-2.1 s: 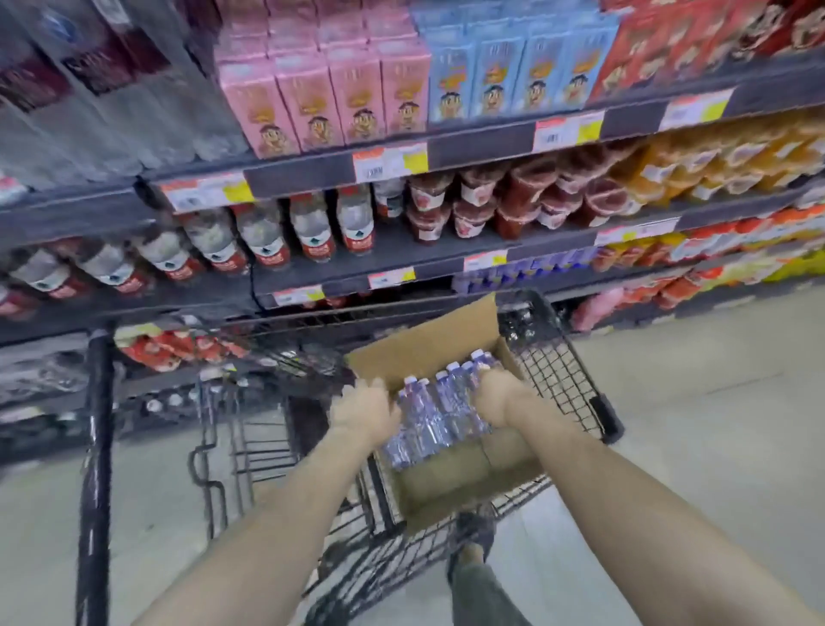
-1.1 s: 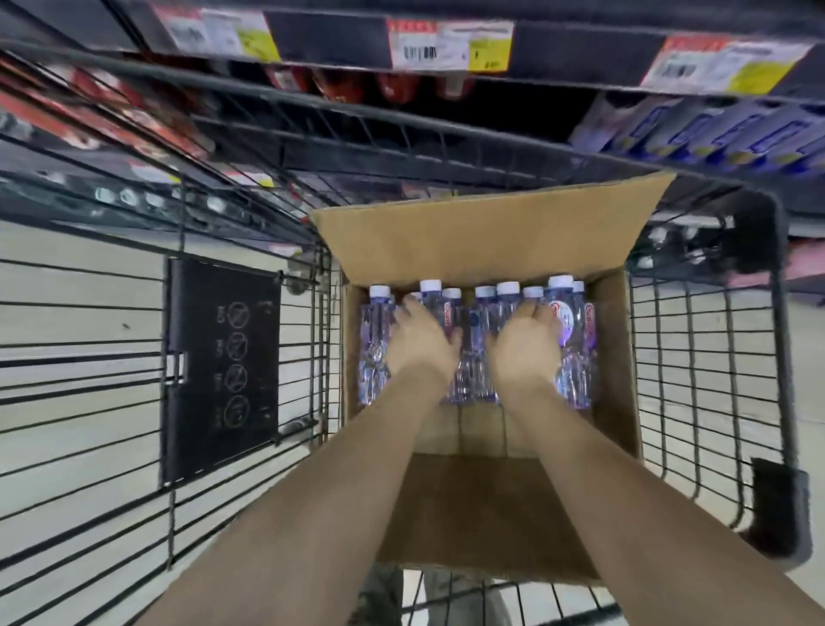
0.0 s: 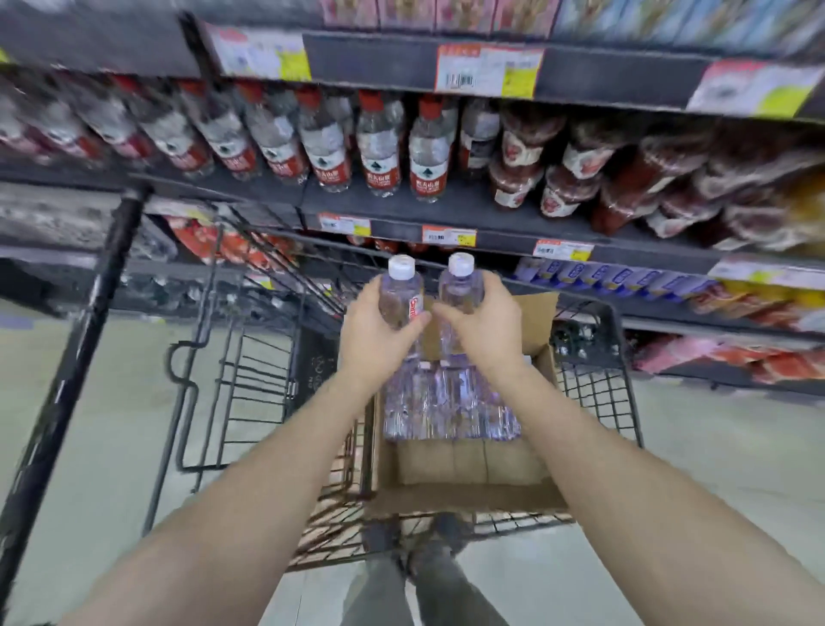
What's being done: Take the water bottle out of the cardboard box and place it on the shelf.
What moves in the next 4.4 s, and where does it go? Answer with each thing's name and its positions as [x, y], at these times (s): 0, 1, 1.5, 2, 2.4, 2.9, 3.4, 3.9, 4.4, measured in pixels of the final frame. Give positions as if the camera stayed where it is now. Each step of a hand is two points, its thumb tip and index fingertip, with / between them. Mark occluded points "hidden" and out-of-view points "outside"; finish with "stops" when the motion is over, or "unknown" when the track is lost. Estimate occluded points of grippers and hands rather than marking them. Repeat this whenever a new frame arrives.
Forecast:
clear water bottle with white cap: [460, 307] hidden hidden hidden hidden hidden hidden hidden outside

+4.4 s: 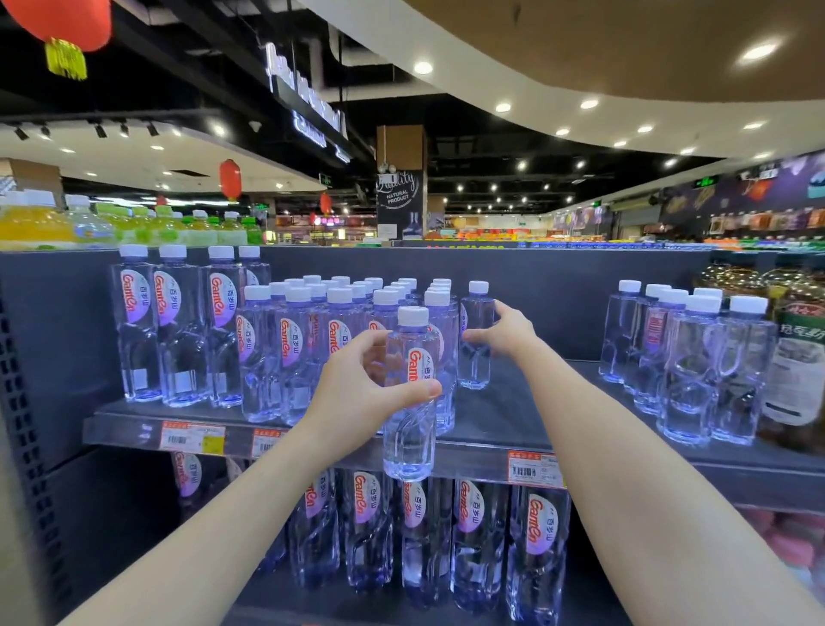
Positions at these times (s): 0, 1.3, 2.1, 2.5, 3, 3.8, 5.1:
clear water bottle with white cap: [411, 394] [481, 403] [486, 367] [486, 356] [483, 347] [477, 354] hidden
clear water bottle with white cap: [476, 336] [475, 312] hidden hidden hidden hidden hidden
left hand: [437, 385]/[394, 328] [505, 384]/[485, 343] [464, 414]/[446, 355] [442, 417]/[424, 361] [445, 426]/[430, 372] [520, 507]/[505, 457] unknown
right hand: [464, 335]/[473, 315] [492, 402]/[468, 343] [467, 378]/[483, 328] [469, 368]/[484, 324] [464, 358]/[486, 328] [581, 414]/[585, 393] unknown

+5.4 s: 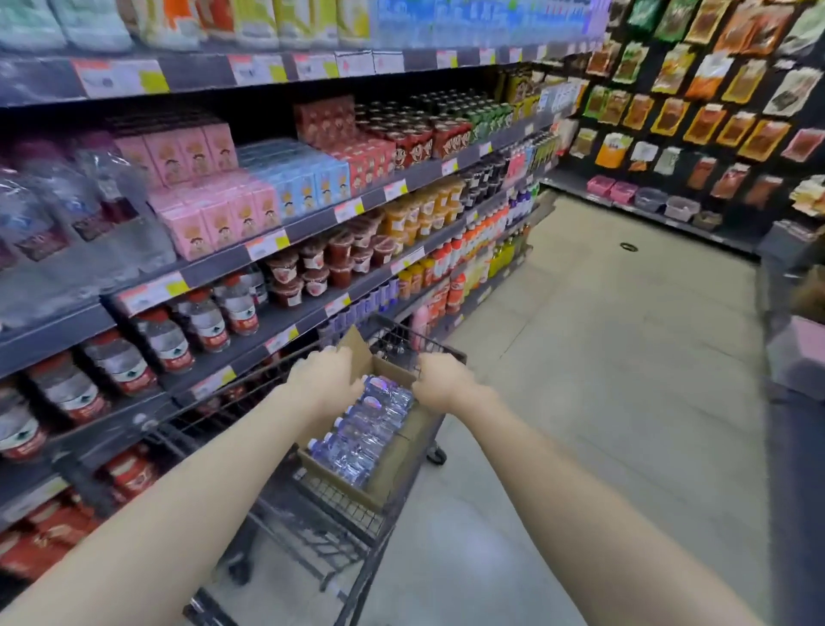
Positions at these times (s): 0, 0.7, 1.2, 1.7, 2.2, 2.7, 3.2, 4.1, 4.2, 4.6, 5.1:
clear water bottle with white cap: hidden hidden [331, 431] [330, 450] [341, 449] [345, 440] [323, 380] [291, 246] [267, 236] outside hidden
clear water bottle with white cap: hidden hidden [378, 378] [382, 389] [382, 394] [382, 397] [361, 352] [341, 215] [331, 200] [117, 175] hidden
left hand: [362, 378]/[344, 363] [334, 388]/[313, 396] [345, 424]/[323, 437] [345, 436]/[316, 453] [341, 440]/[323, 451] [351, 428]/[331, 447] [333, 368]/[307, 369] [326, 208]/[229, 201] [309, 193]/[191, 191] unknown
right hand: [417, 381]/[423, 380] [372, 361]/[380, 367] [383, 375]/[389, 377] [374, 393]/[381, 380] [370, 398]/[383, 387] [373, 401]/[379, 394] [351, 358]/[354, 352] [348, 206]/[311, 175] [350, 183]/[290, 153] [105, 161]/[30, 100] unknown

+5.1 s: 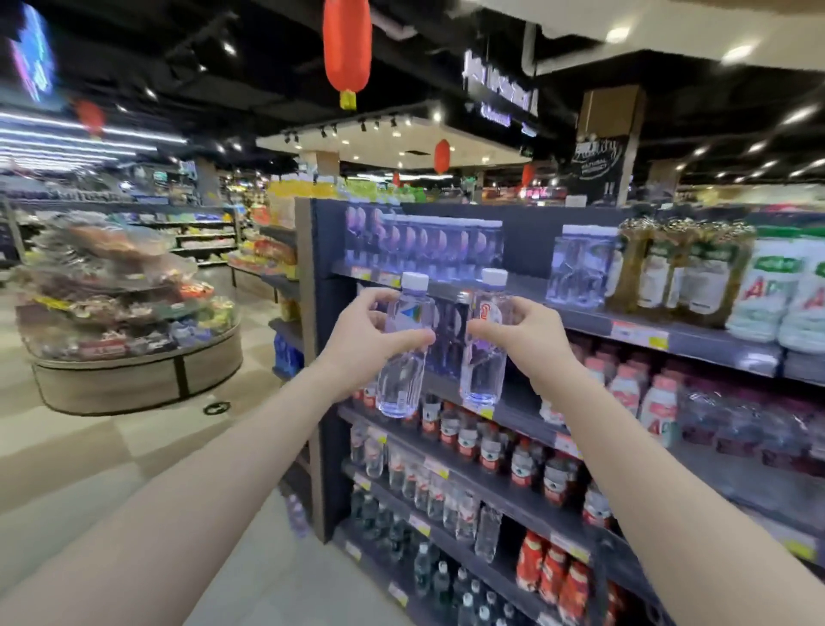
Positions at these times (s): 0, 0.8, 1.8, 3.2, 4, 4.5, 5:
clear water bottle with white cap: [406, 346] [383, 267] [403, 247] [436, 247] [457, 251] stops
clear water bottle with white cap: [486, 338] [440, 259] [470, 252] hidden hidden hidden hidden
left hand: [434, 331]/[401, 293] [396, 257]/[385, 240] [412, 241]/[412, 226] [445, 239]/[444, 226] [428, 261]/[433, 245] [431, 272]/[434, 256] [439, 313]/[447, 301]
right hand: [467, 326]/[479, 314] [421, 245]/[449, 235] [456, 244]/[471, 237] [430, 256]/[447, 236] [451, 256]/[469, 241] [453, 263]/[480, 257] [479, 320]/[493, 312]

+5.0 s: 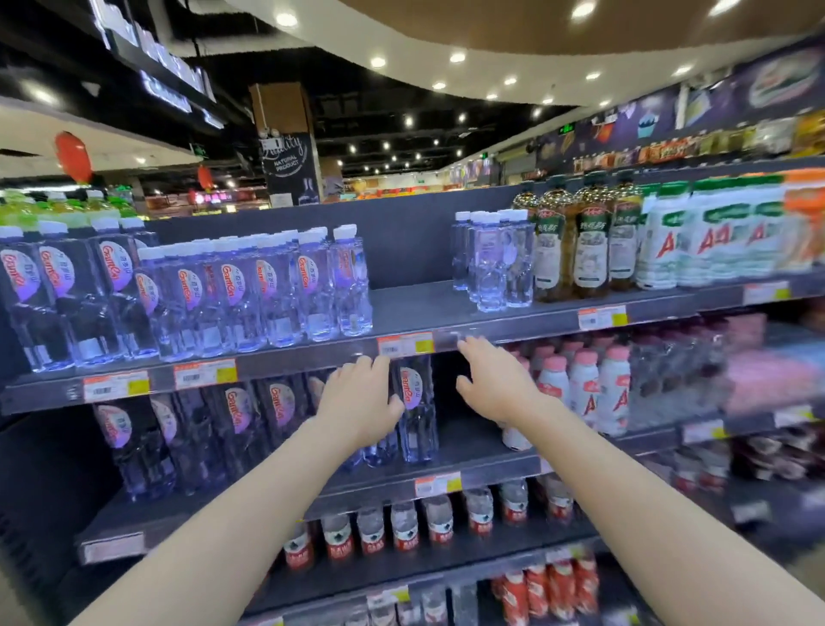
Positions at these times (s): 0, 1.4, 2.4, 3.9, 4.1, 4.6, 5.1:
left hand: [395, 395]/[383, 368] outside outside outside outside outside outside
right hand: [464, 377]/[465, 356] outside outside outside outside outside outside

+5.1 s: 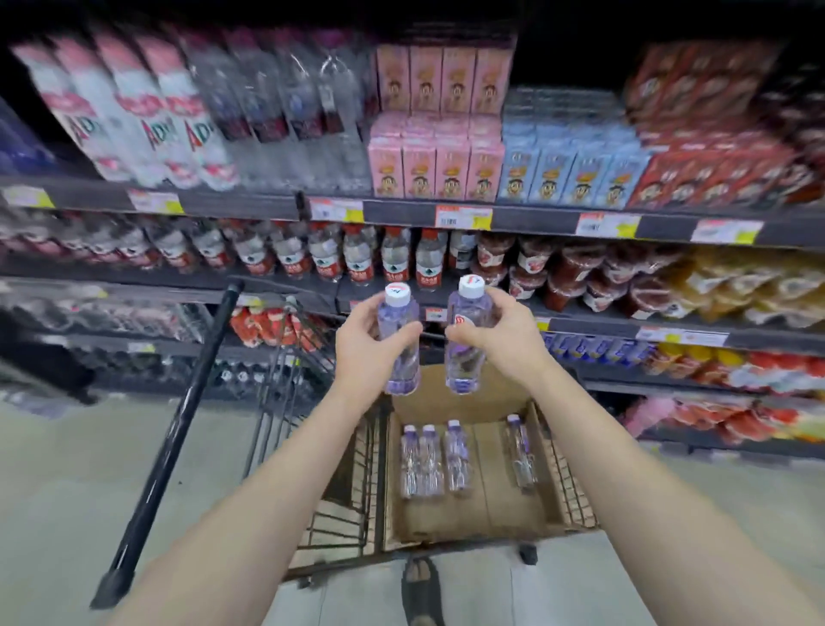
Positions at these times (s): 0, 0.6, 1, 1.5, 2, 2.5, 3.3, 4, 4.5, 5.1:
clear water bottle with white cap: [400, 339] outside hidden hidden outside outside outside outside outside outside
clear water bottle with white cap: [468, 334] [206, 309] outside outside outside outside outside outside outside outside
left hand: [420, 326]/[393, 298] outside outside unknown
right hand: [446, 329]/[460, 298] [95, 300]/[187, 194] unknown

